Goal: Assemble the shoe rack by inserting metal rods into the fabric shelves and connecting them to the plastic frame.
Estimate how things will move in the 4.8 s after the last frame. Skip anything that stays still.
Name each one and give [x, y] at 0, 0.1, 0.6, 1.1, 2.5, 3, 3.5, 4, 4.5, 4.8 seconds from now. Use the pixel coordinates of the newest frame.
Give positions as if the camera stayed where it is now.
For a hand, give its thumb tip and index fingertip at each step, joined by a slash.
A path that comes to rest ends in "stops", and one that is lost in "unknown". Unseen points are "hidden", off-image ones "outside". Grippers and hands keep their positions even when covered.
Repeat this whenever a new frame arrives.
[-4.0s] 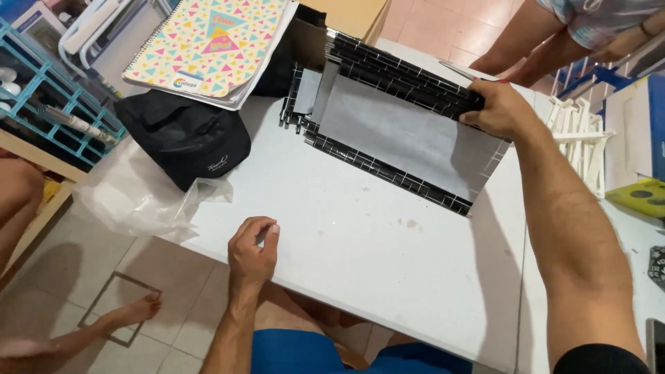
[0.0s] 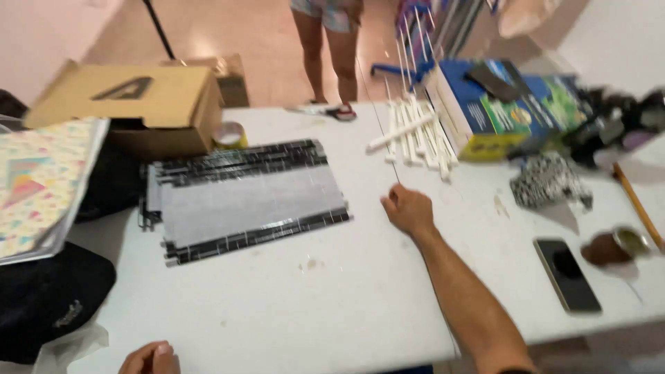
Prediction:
black patterned fabric shelf with rods: [253, 206] [253, 206] [253, 206] [253, 206] [291, 176] [299, 259] [273, 257] [281, 257] [286, 263] [287, 267]
white plastic connector bar: [439, 148] [439, 148] [440, 147] [452, 168] [435, 211] [424, 223] [422, 222] [439, 209] [443, 206] [423, 205]
right hand: [386, 198]/[394, 201] [386, 199]/[394, 199] [439, 173]/[452, 174] [473, 221]/[471, 221] [473, 244]/[465, 242] [462, 258]/[457, 253] [459, 257]/[454, 253] [476, 253]/[470, 252] [482, 247]/[476, 246] [464, 240]/[458, 237]

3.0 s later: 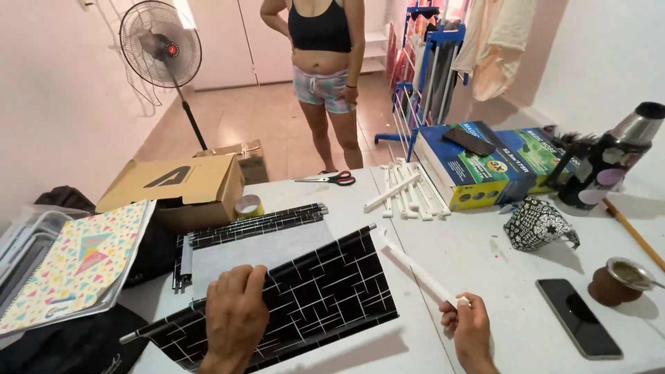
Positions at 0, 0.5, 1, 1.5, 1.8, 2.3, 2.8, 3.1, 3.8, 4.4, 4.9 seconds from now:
black patterned fabric shelf with rods: [296, 301] [276, 304] [284, 305] [289, 311] [289, 313] [290, 318] [292, 321] [291, 322] [294, 319] [294, 310] [293, 311]
white plastic connector bar: [421, 272] [419, 271] [437, 258] [439, 255] [420, 255] [401, 260] [400, 259] [401, 259] [399, 262] [394, 269] [399, 265]
left hand: [246, 287]/[262, 271] [261, 292]/[271, 279] [256, 304]/[268, 293] [251, 314]/[263, 305] [288, 321]/[265, 309] [256, 317]/[270, 308] [258, 319]/[276, 307] [262, 317]/[278, 307] [261, 319]/[281, 306] [268, 311]/[282, 300] [260, 310]/[277, 301]
right hand: [462, 303]/[457, 300] [459, 303]/[454, 299] [479, 300]/[473, 299] [483, 292]/[478, 292] [463, 286]/[457, 284] [441, 285]/[436, 287] [431, 290]/[431, 291] [430, 291]/[431, 291] [428, 295]/[429, 294] [424, 297]/[423, 294] [431, 301]/[434, 297]

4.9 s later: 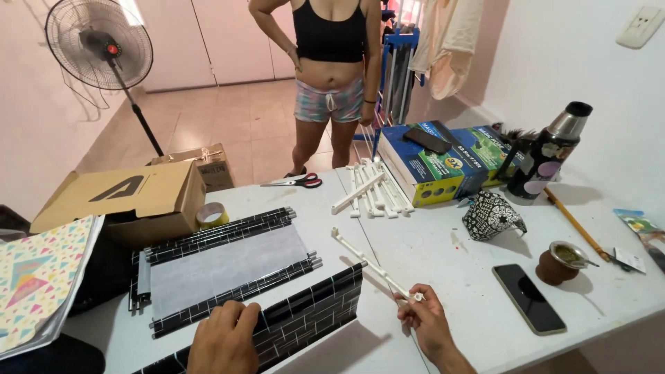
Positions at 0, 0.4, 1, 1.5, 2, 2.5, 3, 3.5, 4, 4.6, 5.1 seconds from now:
black patterned fabric shelf with rods: [272, 328] [250, 329] [251, 325] [247, 323] [257, 323] [264, 312] [267, 322] [273, 331] [268, 341] [270, 358] [273, 359]
white plastic connector bar: [376, 267] [397, 256] [359, 269] [405, 266] [362, 260] [364, 270] [374, 291] [383, 284] [377, 298] [375, 288] [384, 305]
left hand: [236, 331]/[254, 319] [230, 329]/[244, 309] [232, 306]/[240, 299] [242, 305]/[240, 301] [243, 299]/[240, 301] [259, 282]/[256, 285] [264, 292]/[260, 295] [266, 295]/[260, 299] [265, 296]/[260, 297] [323, 286]/[318, 283] [329, 285]/[324, 286]
right hand: [409, 300]/[412, 296] [402, 293]/[400, 299] [406, 287]/[401, 284] [386, 320]/[377, 294] [364, 301]/[359, 297] [364, 312]/[359, 301] [380, 316]/[371, 309] [389, 312]/[379, 305] [389, 326]/[380, 322] [383, 287]/[370, 284] [372, 283]/[363, 275]

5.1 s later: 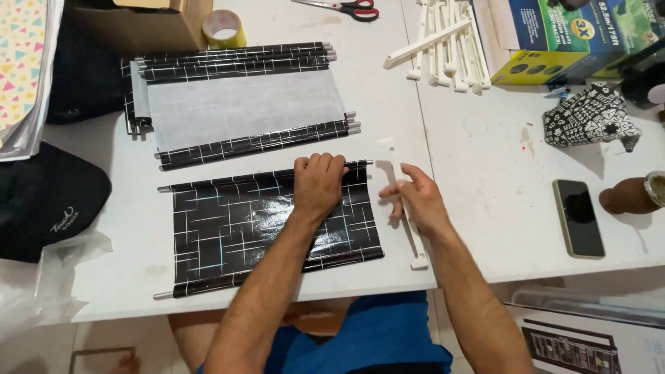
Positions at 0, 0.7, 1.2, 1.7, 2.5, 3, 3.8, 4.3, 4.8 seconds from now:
black patterned fabric shelf with rods: [274, 226] [277, 226] [277, 226] [274, 225] [268, 223] [264, 217] [252, 226] [249, 225] [249, 214]
white plastic connector bar: [406, 206] [404, 221] [398, 217] [393, 215] [401, 213] [398, 215] [383, 209] [372, 207] [370, 185]
left hand: [348, 167]/[341, 166] [351, 166]/[345, 165] [347, 163]/[350, 170] [350, 163]/[348, 173] [357, 159]/[356, 168] [349, 162]/[358, 167] [355, 264]/[354, 250] [345, 248]/[347, 242] [342, 240]/[347, 235]
right hand: [402, 180]/[392, 167] [391, 178]/[384, 154] [388, 174]/[384, 146] [385, 173]/[385, 143] [396, 169]/[398, 135] [395, 169]/[397, 136] [367, 181]/[379, 153] [371, 266]/[376, 230] [360, 238]/[359, 235]

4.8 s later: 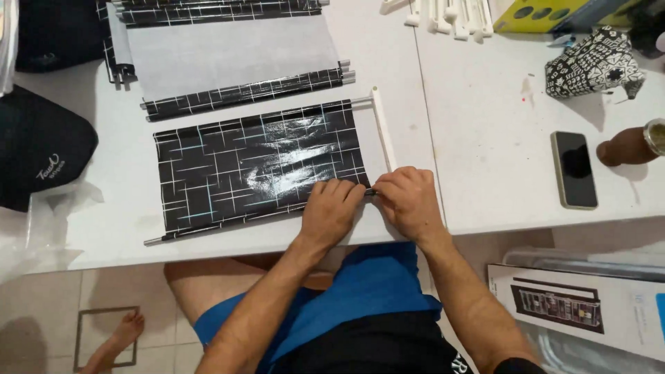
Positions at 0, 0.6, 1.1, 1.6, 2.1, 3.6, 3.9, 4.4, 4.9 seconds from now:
black patterned fabric shelf with rods: [260, 168] [269, 167] [261, 170] [259, 176] [257, 179] [247, 189] [257, 189] [241, 140] [336, 75]
white plastic connector bar: [384, 137] [387, 141] [385, 147] [377, 143] [373, 145] [362, 151] [374, 164] [388, 179] [321, 180]
left hand: [356, 193]/[361, 189] [359, 204]/[359, 200] [356, 200]/[360, 198] [362, 201]/[362, 195] [363, 202]/[364, 196] [362, 202]/[360, 198] [368, 229]/[364, 213] [288, 234]/[279, 216] [267, 165]/[274, 165]
right hand: [374, 193]/[373, 189] [384, 202]/[388, 195] [394, 211]/[404, 183] [384, 206]/[397, 183] [382, 206]/[393, 184] [375, 201]/[384, 192] [377, 197]/[372, 187] [366, 224]/[368, 208] [434, 145]/[450, 123]

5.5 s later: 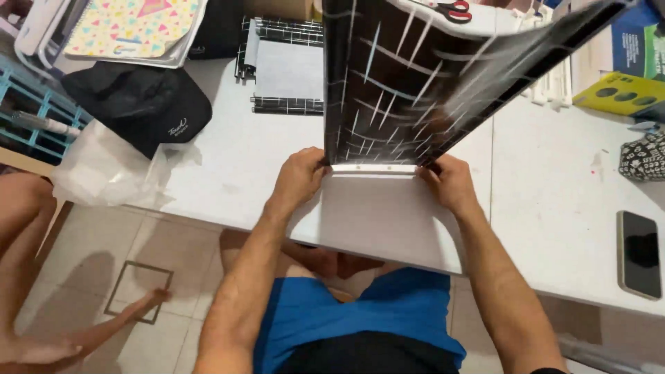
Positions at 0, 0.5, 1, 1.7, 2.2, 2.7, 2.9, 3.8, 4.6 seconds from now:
black patterned fabric shelf with rods: [410, 83] [417, 84] [424, 83] [392, 109] [394, 63] [390, 174] [370, 185] [385, 196] [385, 196]
white plastic connector bar: [374, 168] [373, 164] [374, 156] [380, 148] [377, 146] [288, 182] [271, 186] [285, 168] [285, 168]
white plastic connector bar: [520, 42] [520, 42] [520, 42] [520, 42] [520, 42] [520, 42] [520, 42] [532, 59] [540, 196]
left hand: [326, 167]/[329, 165] [326, 167]/[324, 170] [336, 163]/[326, 167] [343, 141]/[332, 146] [334, 141]/[331, 142] [316, 127]/[314, 131] [305, 129]/[299, 139] [296, 230]/[289, 216] [290, 220]/[289, 207]
right hand: [419, 169]/[422, 166] [416, 164]/[421, 169] [416, 157]/[418, 161] [422, 142]/[425, 142] [417, 145]/[419, 141] [354, 246]/[352, 233] [363, 288]/[345, 263] [467, 68]/[498, 60] [504, 234]/[506, 222]

